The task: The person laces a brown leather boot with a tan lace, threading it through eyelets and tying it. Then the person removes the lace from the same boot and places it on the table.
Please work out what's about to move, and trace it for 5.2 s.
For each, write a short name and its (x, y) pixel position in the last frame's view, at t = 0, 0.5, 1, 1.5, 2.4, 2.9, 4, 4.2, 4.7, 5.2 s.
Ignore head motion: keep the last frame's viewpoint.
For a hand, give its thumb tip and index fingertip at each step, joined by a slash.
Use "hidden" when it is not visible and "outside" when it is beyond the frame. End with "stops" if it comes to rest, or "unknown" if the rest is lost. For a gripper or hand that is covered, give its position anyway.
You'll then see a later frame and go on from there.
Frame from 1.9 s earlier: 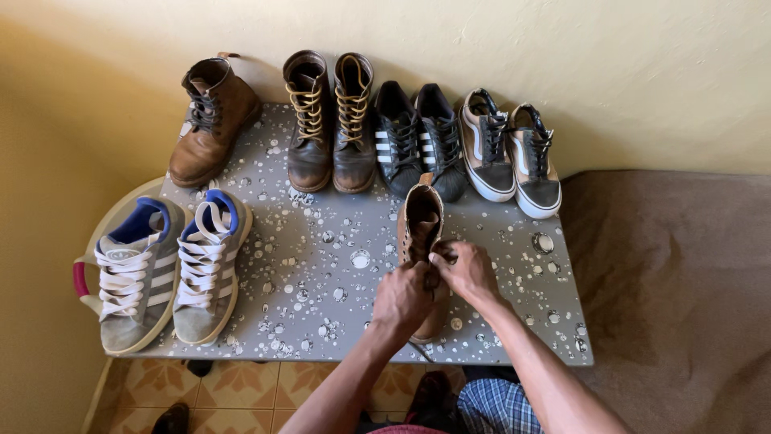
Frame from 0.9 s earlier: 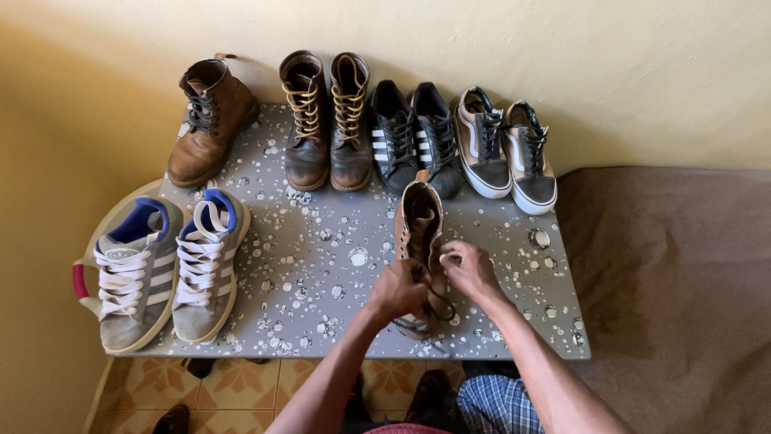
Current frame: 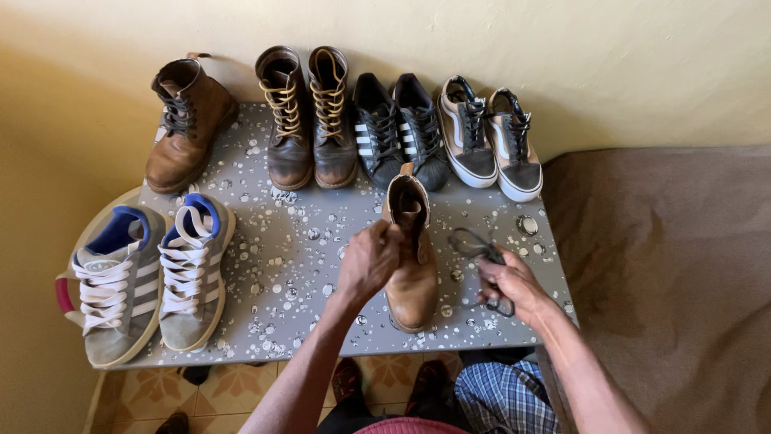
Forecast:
dark shoelace: (484, 265) (496, 282) (491, 290) (468, 293) (423, 288) (411, 298) (381, 333) (383, 336) (388, 328) (396, 346)
left hand: (392, 227)/(392, 237) (401, 254)/(381, 244) (402, 252)/(380, 242) (399, 270)/(388, 268) (362, 280)/(375, 285) (230, 261)/(255, 261) (218, 232)/(244, 236) (232, 236)/(244, 244) (221, 273)/(225, 287) (224, 255)/(247, 272)
right hand: (477, 260)/(472, 257) (496, 277)/(487, 279) (489, 293)/(486, 286) (459, 303)/(467, 278) (445, 301)/(443, 299) (512, 269)/(509, 274) (489, 311)/(487, 306) (511, 285)/(508, 280) (567, 302)/(574, 304) (642, 261)/(645, 266)

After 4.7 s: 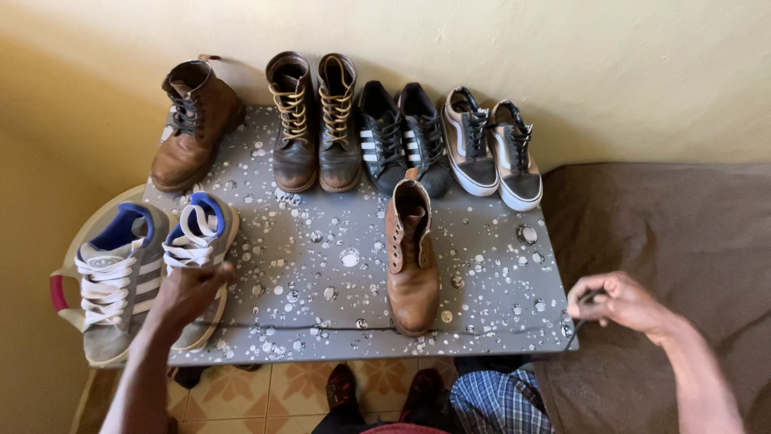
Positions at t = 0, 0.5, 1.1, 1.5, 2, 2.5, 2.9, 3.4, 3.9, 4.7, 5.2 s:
dark shoelace: (392, 329) (402, 344) (484, 222) (457, 284) (502, 314) (481, 316) (473, 319) (478, 322) (467, 322) (465, 325) (451, 326)
left hand: (229, 270)/(232, 285) (236, 252)/(256, 269) (245, 203)/(265, 212) (389, 232)/(407, 243) (453, 253)/(475, 259) (423, 282)/(416, 261) (432, 283)/(423, 258) (440, 268)/(435, 259) (429, 267)/(423, 259) (411, 325)/(426, 334) (369, 309)/(392, 316)
right hand: (568, 308)/(575, 310) (642, 267)/(645, 272) (724, 163)/(720, 179) (502, 247)/(498, 246) (453, 284)/(446, 254) (487, 256)/(482, 246) (454, 269)/(452, 260) (449, 270)/(446, 259) (451, 275)/(448, 260) (431, 264)/(440, 271) (408, 260)/(405, 257)

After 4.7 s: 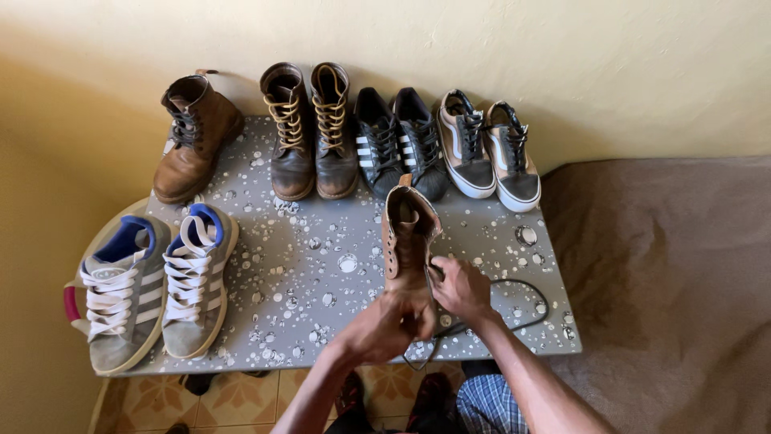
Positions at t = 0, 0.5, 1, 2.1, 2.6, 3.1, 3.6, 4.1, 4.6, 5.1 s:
dark shoelace: (458, 328) (444, 328) (443, 326) (478, 322) (475, 321) (477, 322) (448, 319) (432, 322) (316, 259) (327, 282)
left hand: (404, 329)/(419, 338) (360, 314)/(384, 320) (388, 274)/(385, 275) (385, 276)/(380, 275) (383, 276)/(381, 277) (378, 268)/(379, 272) (370, 264)/(377, 274) (324, 227)/(317, 221) (93, 194)/(64, 179) (188, 186)/(194, 183)
right hand: (426, 266)/(436, 273) (400, 263)/(398, 260) (411, 277)/(407, 284) (395, 268)/(400, 266) (393, 270)/(398, 270) (396, 275)/(396, 269) (420, 246)/(447, 254) (416, 246)/(438, 248) (419, 248)/(440, 247) (416, 254)/(436, 251)

